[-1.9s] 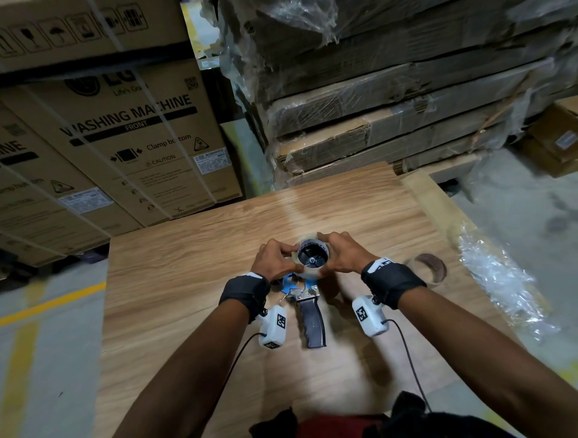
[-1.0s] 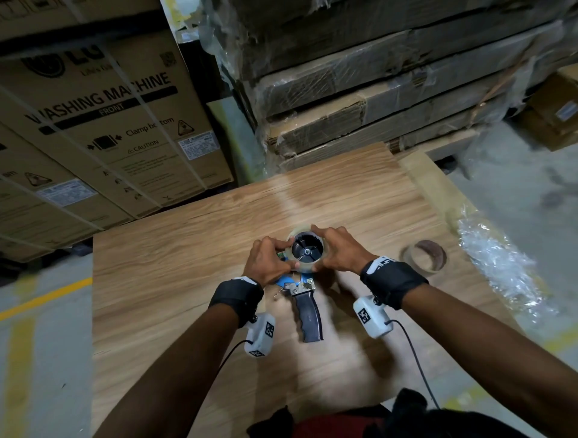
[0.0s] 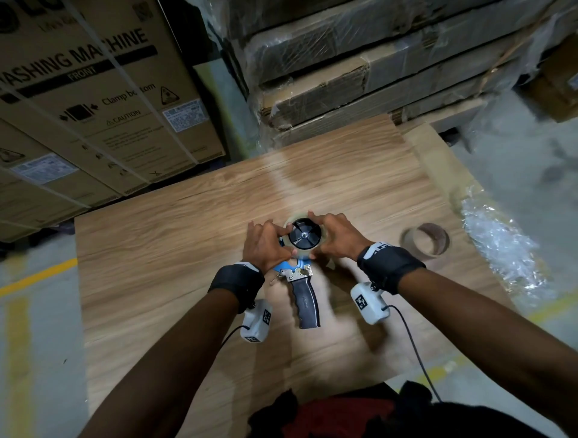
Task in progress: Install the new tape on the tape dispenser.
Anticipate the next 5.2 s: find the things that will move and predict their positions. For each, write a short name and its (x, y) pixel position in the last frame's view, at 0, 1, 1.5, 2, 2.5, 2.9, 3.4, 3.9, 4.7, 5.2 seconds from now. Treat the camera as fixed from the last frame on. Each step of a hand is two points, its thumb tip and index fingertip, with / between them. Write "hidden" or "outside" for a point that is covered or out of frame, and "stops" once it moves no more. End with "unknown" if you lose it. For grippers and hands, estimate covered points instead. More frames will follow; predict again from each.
clear tape roll: (304, 235) (304, 236) (303, 236) (299, 235) (297, 238) (296, 239) (295, 238) (294, 239) stops
blue tape dispenser with black handle: (298, 274) (300, 276) (300, 275) (293, 274) (290, 273) (290, 274) (290, 275) (280, 276) (272, 267) (287, 277)
left hand: (298, 251)/(288, 228) (298, 264)/(282, 250) (295, 260)/(289, 256) (274, 262)/(269, 263) (262, 279)/(263, 277) (251, 280)/(259, 250) (243, 275)/(260, 244) (243, 276)/(255, 255) (245, 274)/(260, 241) (248, 279)/(252, 279)
right hand: (308, 257)/(310, 212) (291, 302)/(299, 279) (290, 297)/(298, 280) (288, 291)/(304, 277) (285, 290)/(300, 277) (281, 295)/(300, 279) (288, 293)/(300, 279) (279, 291)/(273, 272) (267, 276)/(277, 275) (277, 298)/(301, 294)

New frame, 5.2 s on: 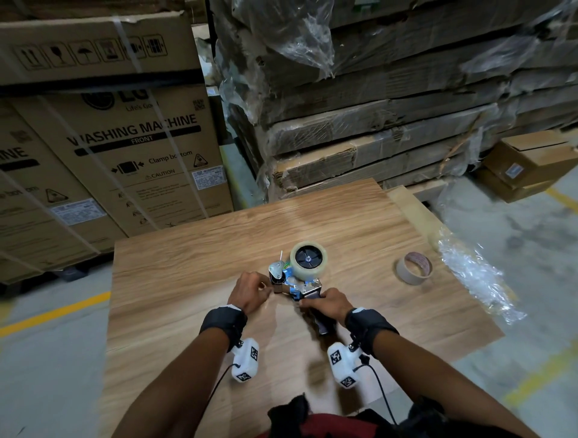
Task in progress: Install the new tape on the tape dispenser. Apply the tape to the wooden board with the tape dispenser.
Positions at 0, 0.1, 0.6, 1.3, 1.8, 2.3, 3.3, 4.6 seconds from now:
clear tape roll: (308, 259) (309, 259) (311, 258) (314, 259) (323, 250) (326, 250) (330, 258) (301, 285)
blue tape dispenser with black handle: (303, 290) (303, 289) (303, 277) (311, 276) (317, 274) (317, 279) (319, 286) (298, 318)
left hand: (269, 292)/(272, 292) (267, 291)/(270, 293) (268, 263)/(272, 267) (269, 263)/(272, 261) (273, 277)/(278, 270) (283, 285)/(284, 277) (282, 294)/(286, 293) (262, 330)/(272, 318)
right hand: (295, 305)/(314, 309) (295, 309)/(308, 313) (301, 284)/(300, 288) (314, 284)/(316, 289) (313, 288)/(313, 287) (312, 295)/(314, 297) (316, 307)/(317, 310) (295, 338)/(306, 350)

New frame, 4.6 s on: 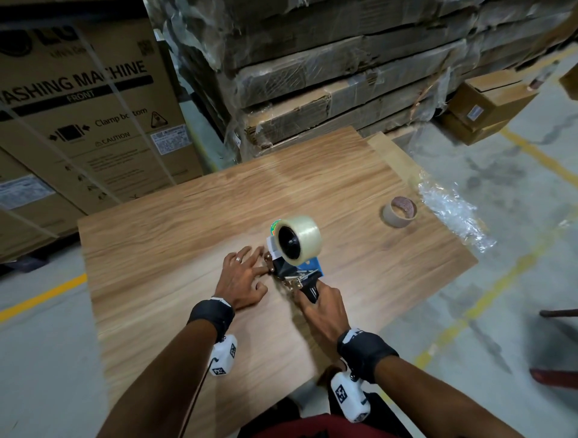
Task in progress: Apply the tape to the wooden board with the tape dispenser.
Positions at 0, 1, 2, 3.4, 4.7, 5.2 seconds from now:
clear tape roll: (297, 239) (291, 263) (303, 288) (325, 320) (347, 368) (340, 370)
blue tape dispenser with black handle: (298, 272) (297, 295) (315, 322) (336, 358) (363, 409) (358, 410)
left hand: (262, 289)/(269, 276) (263, 289)/(266, 270) (278, 325)/(279, 294) (308, 378)/(296, 321) (309, 401)/(305, 332) (307, 400)/(305, 331)
right hand: (297, 291)/(309, 300) (295, 314)/(306, 320) (313, 347)/(319, 345) (336, 381)/(337, 386) outside outside/(359, 437)

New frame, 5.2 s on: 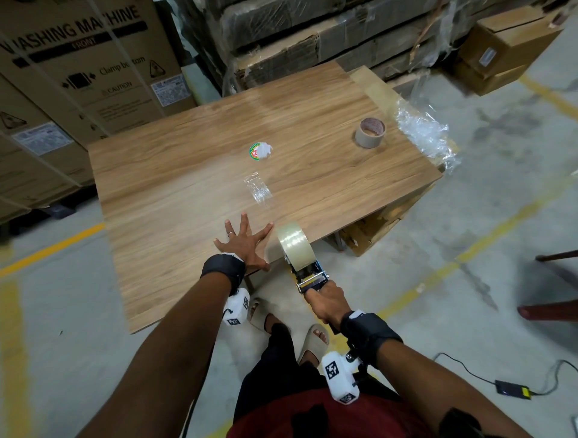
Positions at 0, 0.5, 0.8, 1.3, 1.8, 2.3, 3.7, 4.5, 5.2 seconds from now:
clear tape roll: (294, 246) (294, 248) (314, 227) (314, 171) (308, 130) (287, 105) (282, 71) (306, 62) (302, 73)
blue tape dispenser with black handle: (308, 275) (313, 276) (327, 256) (315, 209) (295, 165) (270, 133) (267, 100) (291, 83) (289, 91)
left hand: (270, 273)/(272, 224) (271, 274)/(271, 225) (271, 271)/(272, 225) (276, 251)/(265, 220) (259, 178)/(255, 162) (240, 147)/(233, 127) (244, 112)/(243, 108) (261, 100)/(261, 97) (254, 96)/(256, 101)
right hand: (304, 292)/(309, 296) (310, 294)/(318, 298) (325, 278)/(334, 287) (313, 230)/(316, 237) (288, 176)/(287, 181) (265, 141)/(265, 145) (263, 110)/(262, 115) (287, 91)/(286, 94) (286, 95)/(283, 100)

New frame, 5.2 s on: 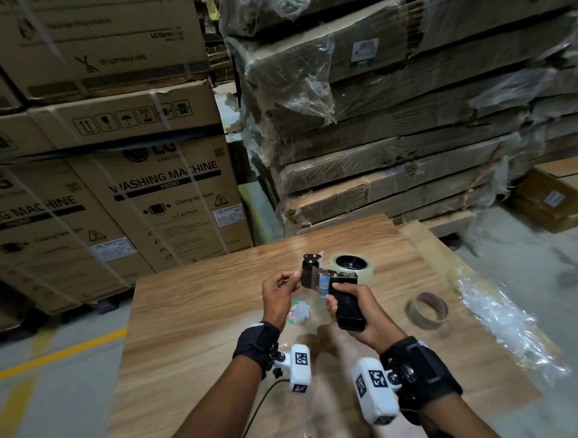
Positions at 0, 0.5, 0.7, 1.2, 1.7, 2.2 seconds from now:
clear tape roll: (350, 267) (341, 272) (341, 271) (342, 266) (350, 255) (345, 252)
blue tape dispenser with black handle: (334, 284) (331, 287) (331, 287) (331, 279) (336, 268) (338, 275)
left hand: (297, 274)/(299, 277) (291, 274)/(292, 278) (290, 280)/(292, 278) (285, 275)/(285, 268) (267, 275)/(271, 276) (264, 283)/(269, 285)
right hand: (331, 288)/(327, 291) (334, 289)/(328, 295) (335, 288)/(331, 296) (334, 279)/(330, 288) (333, 280)/(335, 281) (336, 292)/(336, 292)

